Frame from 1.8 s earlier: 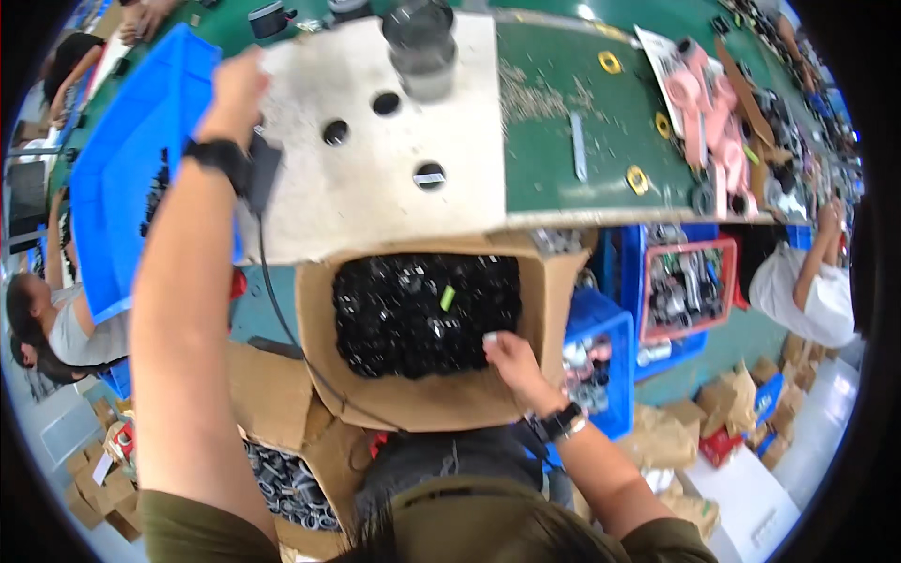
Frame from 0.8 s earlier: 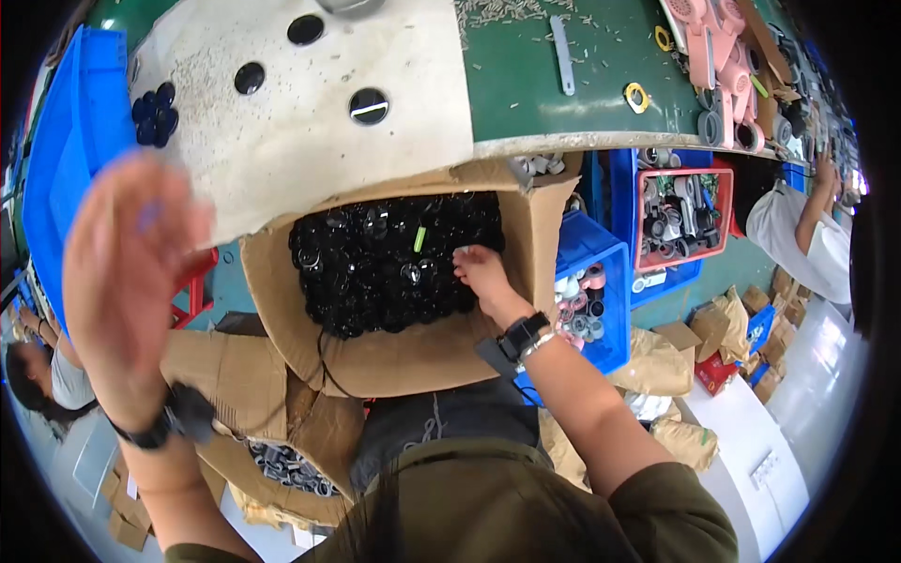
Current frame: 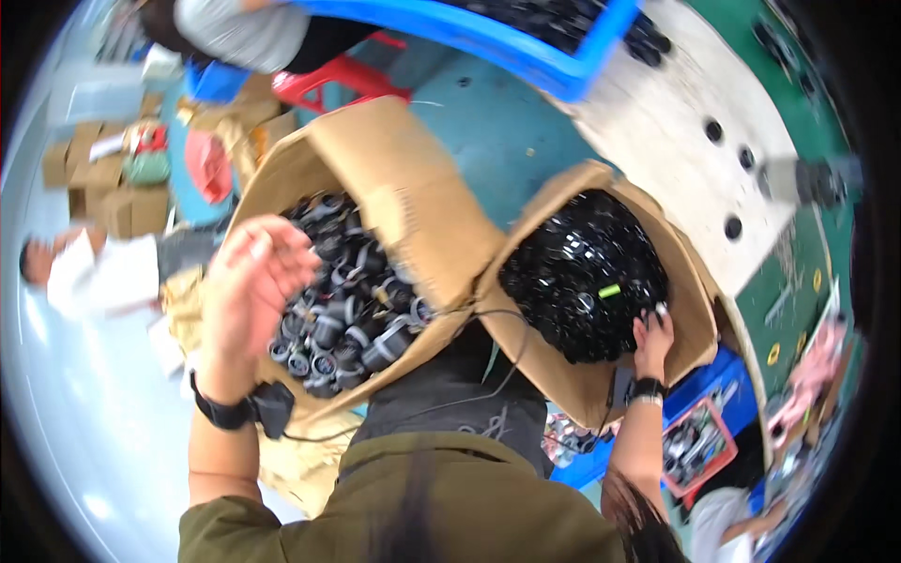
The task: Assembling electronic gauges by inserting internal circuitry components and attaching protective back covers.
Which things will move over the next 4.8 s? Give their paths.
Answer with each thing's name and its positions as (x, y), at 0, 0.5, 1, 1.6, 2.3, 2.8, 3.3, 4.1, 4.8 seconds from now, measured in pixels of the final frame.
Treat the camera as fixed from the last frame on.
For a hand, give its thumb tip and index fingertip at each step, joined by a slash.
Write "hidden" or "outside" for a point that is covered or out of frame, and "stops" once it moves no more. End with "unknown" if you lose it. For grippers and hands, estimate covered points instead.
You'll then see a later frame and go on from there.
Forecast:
black cylindrical gauge housing with grey rim: hidden hidden (341, 319) (468, 553) outside outside outside outside outside
round black gauge cover: hidden (606, 302) (457, 412) outside hidden outside hidden outside outside
left hand: (261, 239)/(284, 227) (353, 259)/(341, 229) (283, 282)/(344, 268) (445, 502)/(517, 558) outside outside outside outside outside
right hand: (651, 313)/(656, 306) (621, 317)/(619, 289) (462, 446)/(460, 393) outside unknown

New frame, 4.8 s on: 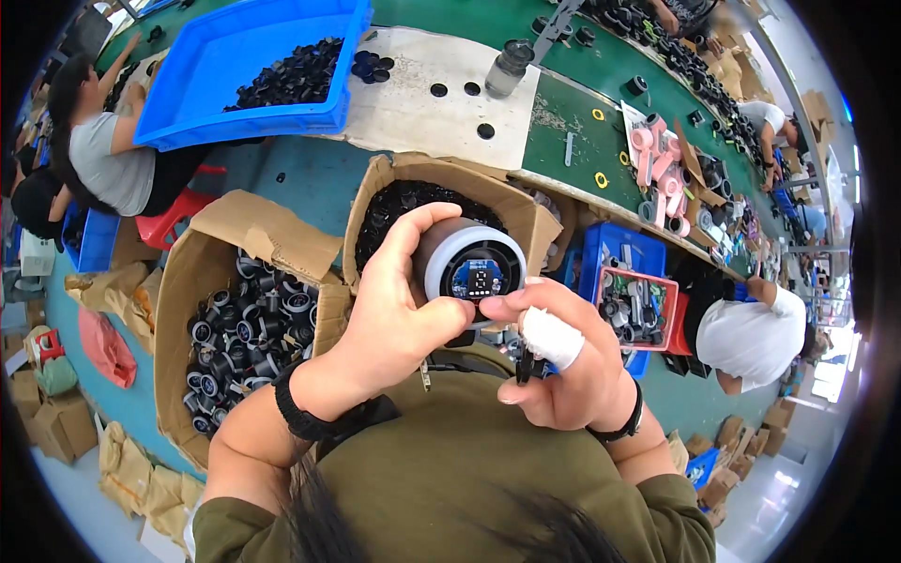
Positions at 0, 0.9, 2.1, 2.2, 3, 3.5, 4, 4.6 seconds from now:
black cylindrical gauge housing with grey rim: (469, 267) (454, 264) (464, 269) (468, 265) (460, 272) (458, 265) (466, 230) (472, 171)
round black gauge cover: (525, 363) (545, 295) (505, 290) (494, 288) (485, 299) (477, 292) (476, 245) (472, 170)
left hand: (468, 308)/(457, 214) (465, 303)/(435, 197) (469, 312)/(433, 208) (459, 307)/(435, 201) (457, 334)/(447, 200) (482, 309)/(445, 209) (478, 258)/(457, 178) (483, 169)/(461, 152)
right hand: (489, 390)/(513, 315) (511, 360)/(558, 277) (488, 338)/(505, 303) (481, 340)/(504, 289) (482, 332)/(495, 278) (476, 340)/(499, 268) (485, 241)/(480, 190) (485, 164)/(475, 161)

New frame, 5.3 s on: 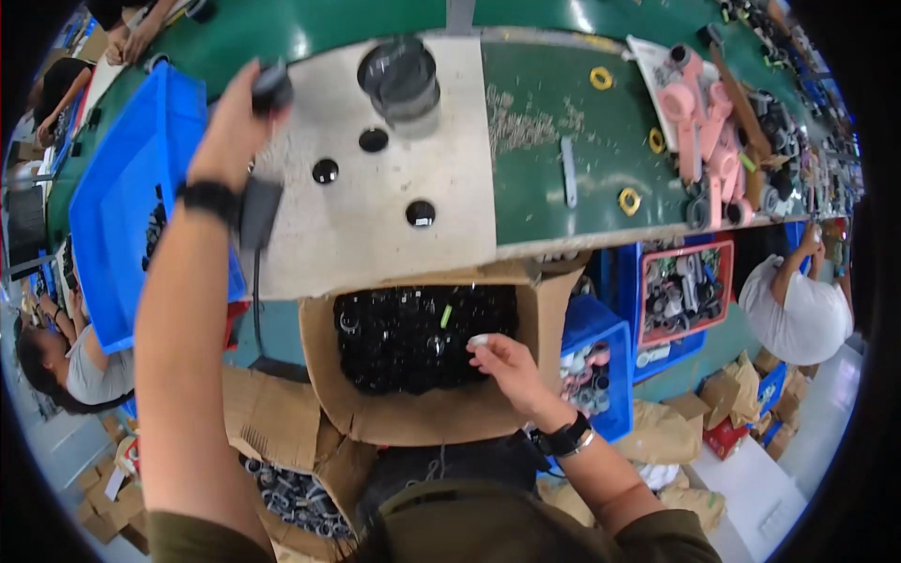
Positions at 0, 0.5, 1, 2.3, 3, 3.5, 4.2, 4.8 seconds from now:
left hand: (256, 64)/(269, 66) (226, 232)/(252, 216) (216, 468)/(220, 457) outside/(290, 549) outside outside outside outside
right hand: (477, 351)/(471, 345) (472, 306)/(474, 304) (493, 285)/(497, 278) outside outside outside outside outside

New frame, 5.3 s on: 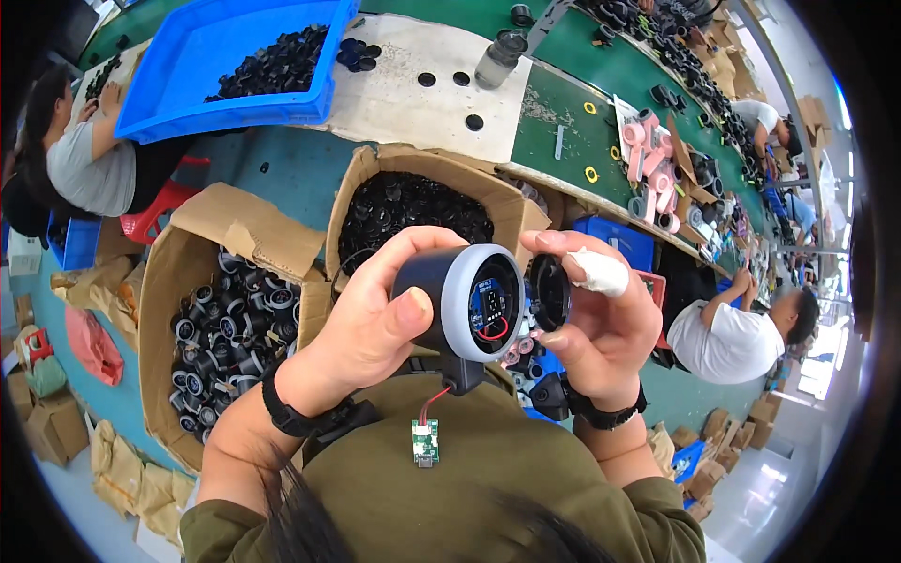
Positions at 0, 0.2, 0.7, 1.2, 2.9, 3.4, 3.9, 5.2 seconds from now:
black cylindrical gauge housing with grey rim: (460, 303) (457, 304) (455, 302) (455, 300) (460, 274) (459, 249) (450, 201) hidden
round black gauge cover: (548, 291) (534, 291) (531, 292) (510, 292) (471, 295) (465, 253) (451, 200) hidden
left hand: (420, 303)/(465, 241) (420, 303)/(465, 244) (418, 307)/(463, 243) (434, 295)/(464, 246) (470, 306)/(448, 204) (459, 244)/(454, 199) (449, 185)/(459, 189) (342, 206)/(347, 212)
right hand: (535, 337)/(553, 259) (523, 334)/(540, 271) (522, 329)/(536, 289) (507, 347)/(511, 300) (498, 321)/(519, 208) (498, 252)/(475, 202) (489, 190)/(461, 188) (463, 229)/(468, 228)

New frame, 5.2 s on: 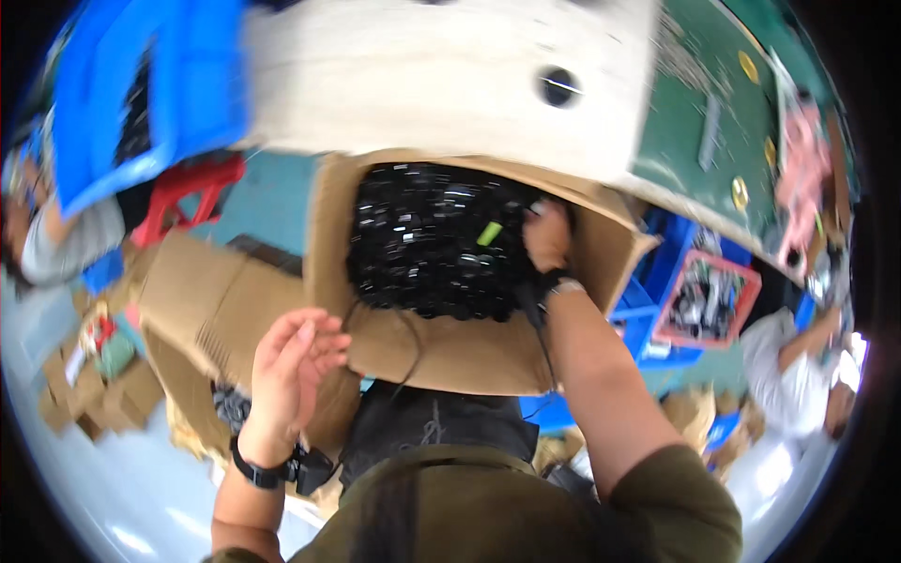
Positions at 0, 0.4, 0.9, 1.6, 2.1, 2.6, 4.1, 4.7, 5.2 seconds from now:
black cylindrical gauge housing with grey rim: hidden hidden (272, 276) (257, 540) outside outside outside outside outside
round black gauge cover: hidden (517, 285) (402, 366) outside hidden hidden outside hidden hidden
left hand: (300, 325)/(316, 314) (199, 346)/(204, 342) (280, 280)/(273, 273) (195, 508)/(242, 521) outside outside outside outside unknown
right hand: (532, 215)/(539, 211) (518, 281)/(511, 265) (405, 368)/(397, 343) outside unknown

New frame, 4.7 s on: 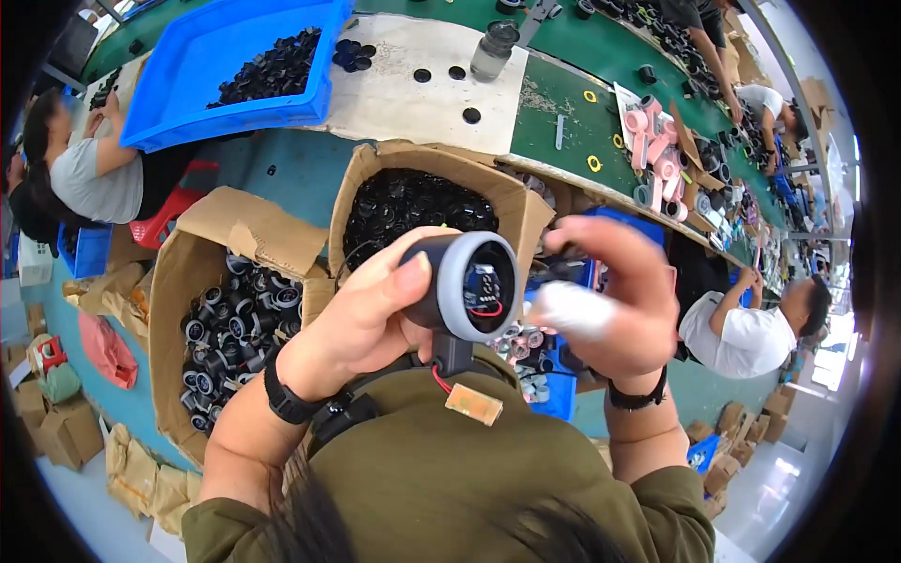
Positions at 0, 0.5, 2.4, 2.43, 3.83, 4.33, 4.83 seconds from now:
black cylindrical gauge housing with grey rim: (460, 286) (461, 290) (450, 294) (450, 294) (452, 299) (447, 307) (442, 307)
round black gauge cover: (558, 273) (546, 303) (508, 294) (508, 296) (537, 305) (524, 307) (492, 313)
left hand: (416, 257)/(469, 241) (417, 271)/(470, 238) (421, 280)/(469, 255) (419, 277)/(469, 255) (421, 305)/(460, 242) (433, 320)/(465, 245) (408, 312)/(460, 255)
right hand: (535, 312)/(550, 290) (524, 338)/(543, 306) (496, 348)/(510, 277) (492, 344)/(508, 268) (523, 351)/(546, 271) (513, 353)/(536, 271) (486, 349)/(500, 290)

